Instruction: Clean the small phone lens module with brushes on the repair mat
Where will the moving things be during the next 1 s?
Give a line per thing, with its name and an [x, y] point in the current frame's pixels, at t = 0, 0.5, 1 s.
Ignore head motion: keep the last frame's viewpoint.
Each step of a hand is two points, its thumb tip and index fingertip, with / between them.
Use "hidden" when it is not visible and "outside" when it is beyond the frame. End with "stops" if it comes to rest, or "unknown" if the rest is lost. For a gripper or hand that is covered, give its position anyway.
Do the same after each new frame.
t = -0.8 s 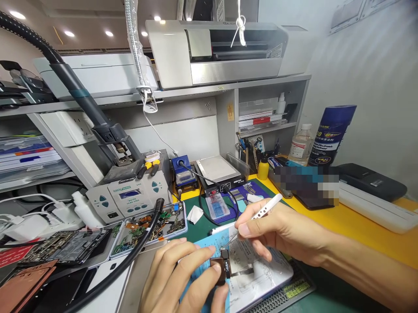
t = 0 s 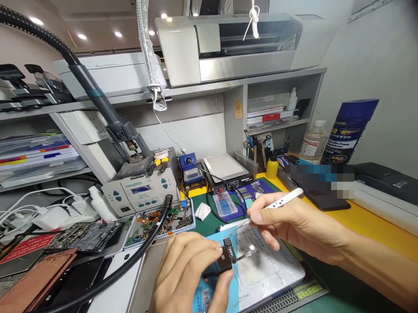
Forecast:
small black phone lens module: [224, 257] [220, 253] [193, 225]
silver metal tweezers: [271, 207] [275, 223] [275, 200]
left hand: [215, 267]/[221, 257] [215, 260]/[219, 247] [186, 221]/[190, 223]
right hand: [249, 217]/[254, 220] [248, 239]/[253, 241] [258, 201]/[264, 208]

